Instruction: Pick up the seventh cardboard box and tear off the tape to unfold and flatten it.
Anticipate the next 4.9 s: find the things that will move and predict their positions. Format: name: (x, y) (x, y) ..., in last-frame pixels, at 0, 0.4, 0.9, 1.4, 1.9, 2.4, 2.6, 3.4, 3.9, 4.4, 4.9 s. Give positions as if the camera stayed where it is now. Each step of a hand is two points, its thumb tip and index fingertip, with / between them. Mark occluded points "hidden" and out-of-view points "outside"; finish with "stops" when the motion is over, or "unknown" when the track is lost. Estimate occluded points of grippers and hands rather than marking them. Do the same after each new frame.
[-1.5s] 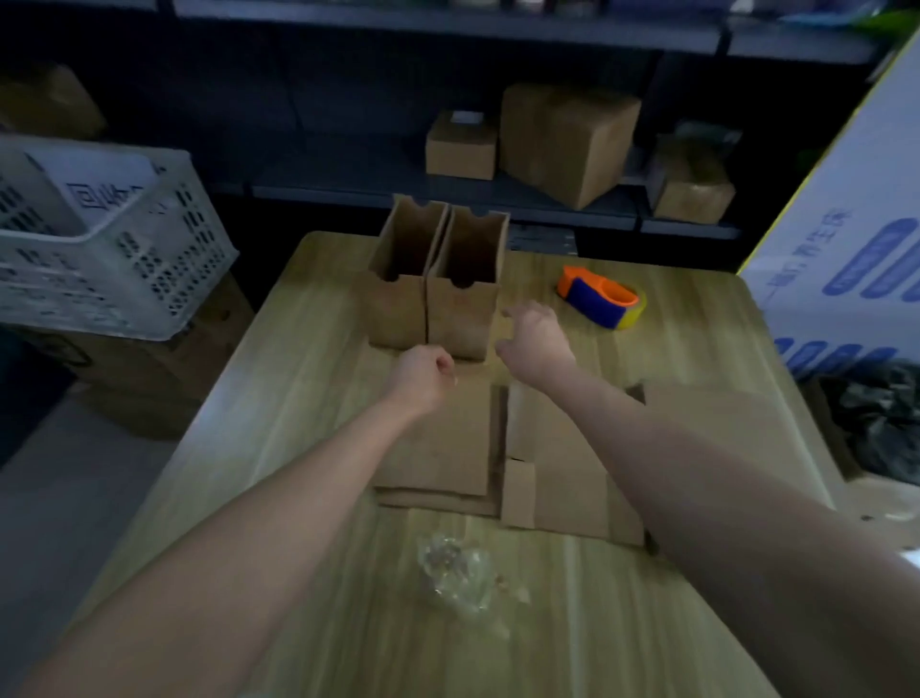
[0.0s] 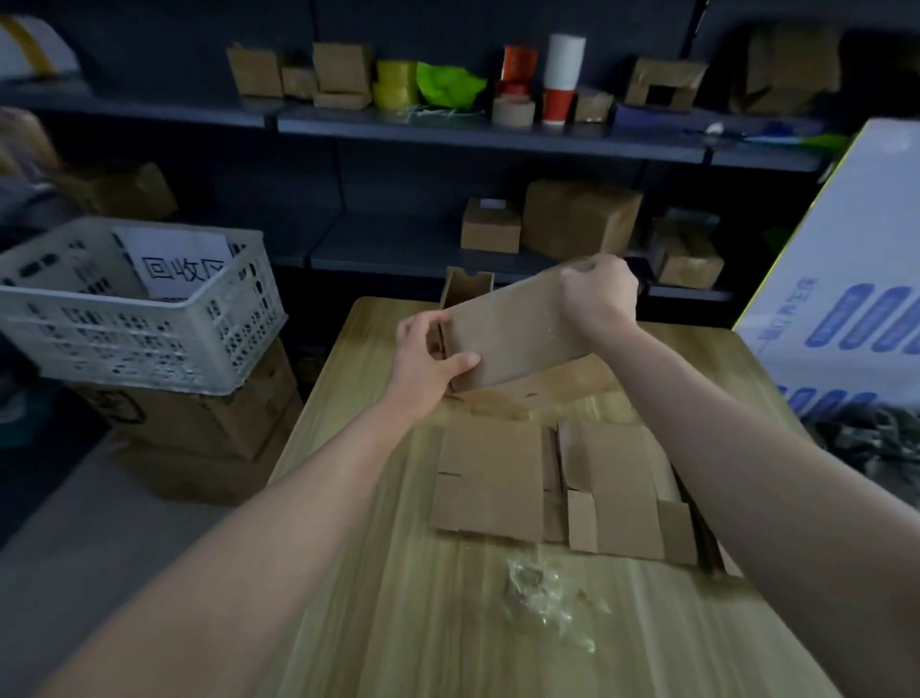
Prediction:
cardboard box with white label: (520, 334) (457, 385) (341, 479) (324, 475) (338, 456) (328, 418) (327, 389) (473, 346) (601, 375) (641, 405) (576, 389)
clear tape strip: hidden hidden hidden (229, 375) (232, 388) (234, 400) (248, 396) (232, 319) (501, 482) (559, 573) (551, 547)
left hand: (477, 355)/(455, 321) (396, 394)/(386, 376) (279, 459)/(253, 466) (219, 389)/(207, 387) (237, 438)/(216, 456) (221, 407)/(218, 418) (236, 400)/(225, 418) (212, 364)/(215, 368) (469, 505)/(469, 508) (542, 596)/(538, 596) (536, 573)/(525, 580)
right hand: (575, 271)/(578, 270) (516, 326)/(516, 322) (334, 439)/(390, 374) (315, 493)/(353, 385) (328, 471)/(357, 365) (308, 489)/(338, 377) (299, 463)/(319, 348) (414, 373)/(479, 278) (537, 396)/(644, 319) (619, 427)/(723, 351) (565, 422)/(654, 333)

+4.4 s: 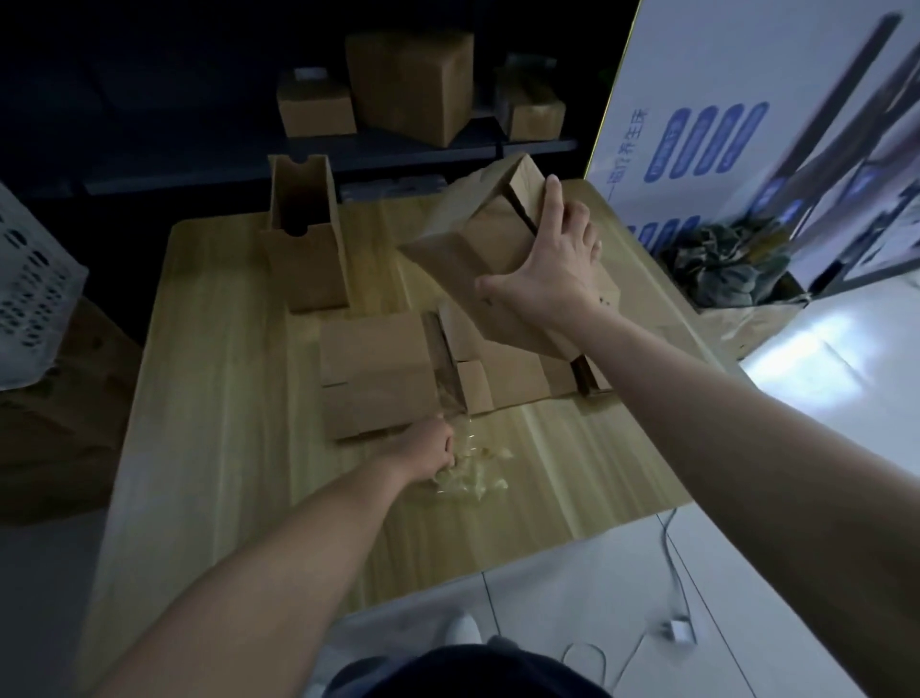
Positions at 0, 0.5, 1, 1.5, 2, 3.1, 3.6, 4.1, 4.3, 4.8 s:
cardboard box with white label: (503, 259) (434, 260) (376, 302) (242, 422) (252, 414) (192, 351) (151, 360) (176, 414) (178, 391) (142, 360)
clear tape strip: (460, 436) (448, 417) hidden hidden hidden hidden hidden hidden hidden hidden
left hand: (450, 461)/(445, 462) (438, 443)/(431, 453) (260, 235)/(268, 251) (141, 389)/(155, 391) (159, 373)/(169, 381) (116, 354)/(109, 354) (4, 349)/(45, 351) (99, 378)/(88, 361) (84, 372)/(74, 345) outside/(60, 332)
right hand: (475, 277)/(557, 170) (417, 285)/(485, 163) (345, 328)/(375, 200) (192, 418)/(218, 343) (269, 367)/(282, 346) (222, 335)/(263, 253) (229, 350)/(222, 294) (190, 401)/(194, 381) (212, 331)/(278, 305) (212, 249)/(251, 270)

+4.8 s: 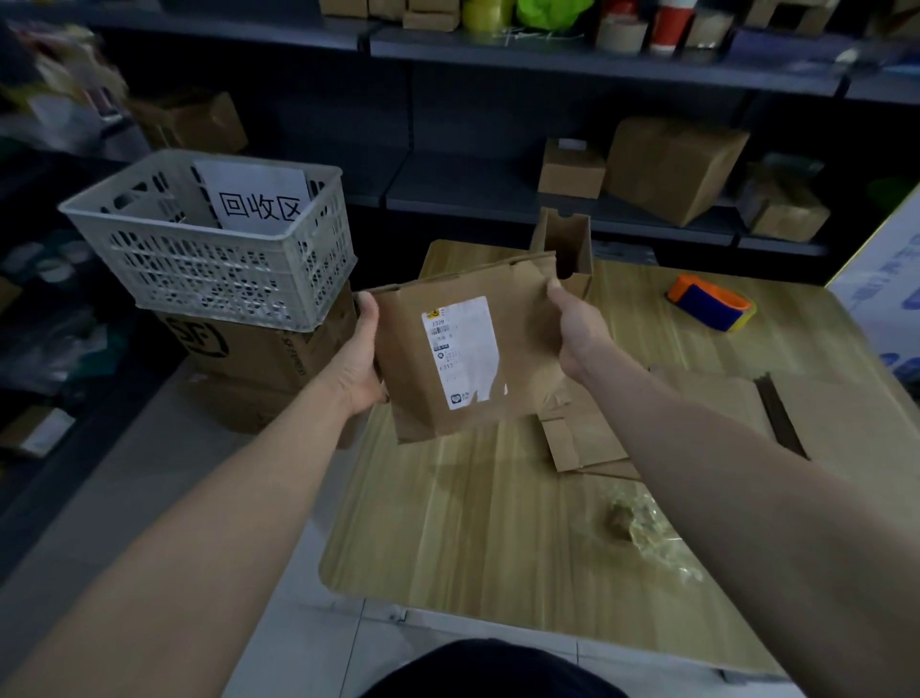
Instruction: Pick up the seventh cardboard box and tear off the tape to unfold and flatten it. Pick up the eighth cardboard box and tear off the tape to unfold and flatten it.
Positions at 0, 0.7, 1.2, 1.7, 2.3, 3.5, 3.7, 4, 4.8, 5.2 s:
cardboard box with white label: (464, 348) (465, 480) (455, 505) (435, 393) (438, 448) (450, 473) (450, 475) (450, 476) (448, 484) (448, 484)
plain notched cardboard box: (565, 248) (565, 248) (565, 248) (565, 248) (565, 248) (565, 248) (565, 248) (565, 248) (556, 269) (561, 270)
left hand: (370, 285)/(416, 311) (413, 412)/(387, 381) (418, 438)/(390, 442) (375, 377)/(368, 357) (384, 434)/(382, 408) (409, 511)/(415, 421) (404, 514)/(417, 422) (406, 511)/(417, 420) (519, 315)/(513, 292) (517, 294)/(516, 277)
right hand: (547, 281)/(550, 302) (511, 407)/(528, 415) (502, 454)/(505, 453) (492, 374)/(507, 365) (500, 439)/(497, 428) (459, 511)/(494, 436) (476, 530)/(494, 441) (477, 523)/(493, 442) (573, 297)/(572, 263) (577, 271)/(565, 276)

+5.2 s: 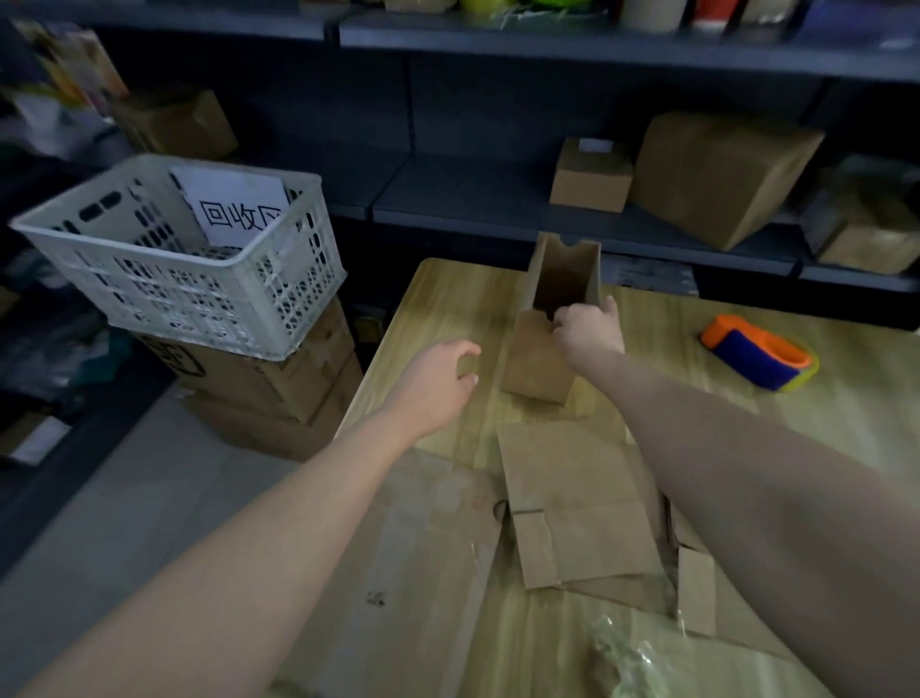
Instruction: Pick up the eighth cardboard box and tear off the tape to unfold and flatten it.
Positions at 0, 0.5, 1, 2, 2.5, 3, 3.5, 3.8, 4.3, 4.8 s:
plain notched cardboard box: (553, 317) (521, 307) (425, 397) (576, 444) (478, 616) (501, 586) (488, 559) (489, 566) (503, 542) (459, 573)
clear tape strip: hidden hidden hidden hidden (474, 519) (440, 514) (428, 500) (448, 526) (346, 466) (342, 489)
left hand: (474, 365)/(479, 338) (450, 346)/(421, 269) (335, 401)/(342, 353) (407, 408)/(379, 401) (451, 513)/(426, 491) (409, 486)/(381, 471) (376, 465)/(363, 463) (468, 561)/(418, 541) (335, 453)/(339, 429) (331, 479)/(346, 495)
right hand: (571, 322)/(557, 327) (576, 246)/(596, 236) (459, 367)/(484, 352) (739, 477)/(749, 412) (473, 623)/(577, 402) (499, 642)/(527, 473) (501, 659)/(532, 491) (497, 668)/(521, 500) (556, 669)/(609, 525) outside/(565, 549)

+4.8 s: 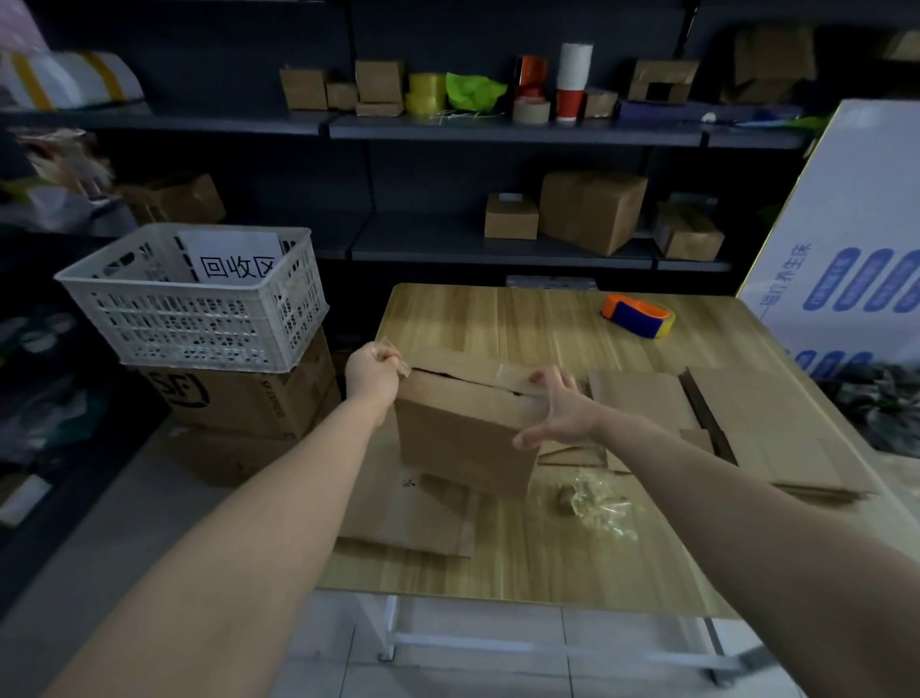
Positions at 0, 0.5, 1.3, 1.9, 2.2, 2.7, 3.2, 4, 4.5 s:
plain notched cardboard box: (469, 422) (475, 400) (679, 342) (690, 380) (687, 374) (644, 364) (543, 381) (452, 348) (463, 349)
clear tape strip: (398, 363) (422, 343) (570, 429) (611, 505) (609, 488) hidden hidden hidden hidden
left hand: (390, 362)/(403, 361) (408, 347)/(410, 337) (566, 405)/(579, 414) (600, 497)/(608, 502) (606, 503)/(603, 506) (536, 389)/(541, 398) (493, 344)/(491, 390) (399, 350)/(393, 342) (380, 349)/(389, 345)
right hand: (514, 445)/(526, 379) (491, 427)/(497, 322) (662, 379)/(705, 286) (684, 418)/(721, 326) (677, 413)/(717, 321) (636, 406)/(659, 307) (541, 426)/(517, 328) (497, 327)/(505, 348) (497, 321)/(520, 350)

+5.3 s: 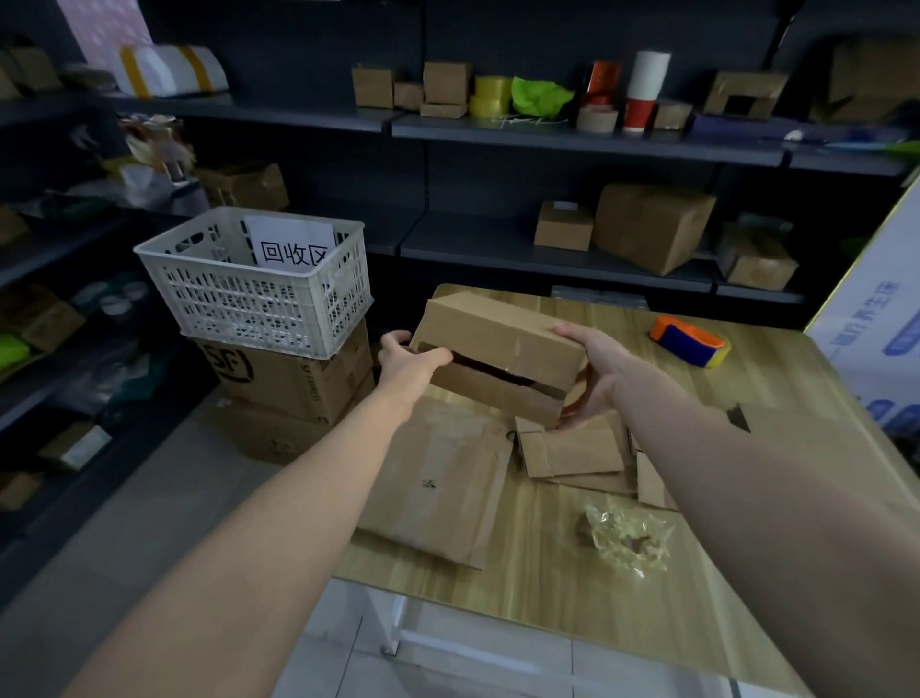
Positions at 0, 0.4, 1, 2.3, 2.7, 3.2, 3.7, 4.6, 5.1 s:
plain notched cardboard box: (496, 357) (501, 360) (494, 364) (446, 335) (443, 352) (454, 384) (466, 350) (468, 357) (451, 366)
left hand: (448, 355)/(415, 335) (462, 363)/(430, 343) (416, 347)/(428, 347) (372, 309)/(399, 338) (401, 349)/(378, 362) (398, 379)/(399, 408) (434, 355)/(397, 376) (422, 353)/(377, 349) (426, 370)/(397, 357)
right hand: (538, 335)/(556, 373) (543, 341)/(565, 383) (544, 334)/(559, 380) (526, 370)/(520, 374) (518, 403)/(512, 396) (529, 408)/(528, 407) (521, 362)/(536, 372) (505, 357)/(516, 344) (477, 369)/(508, 364)

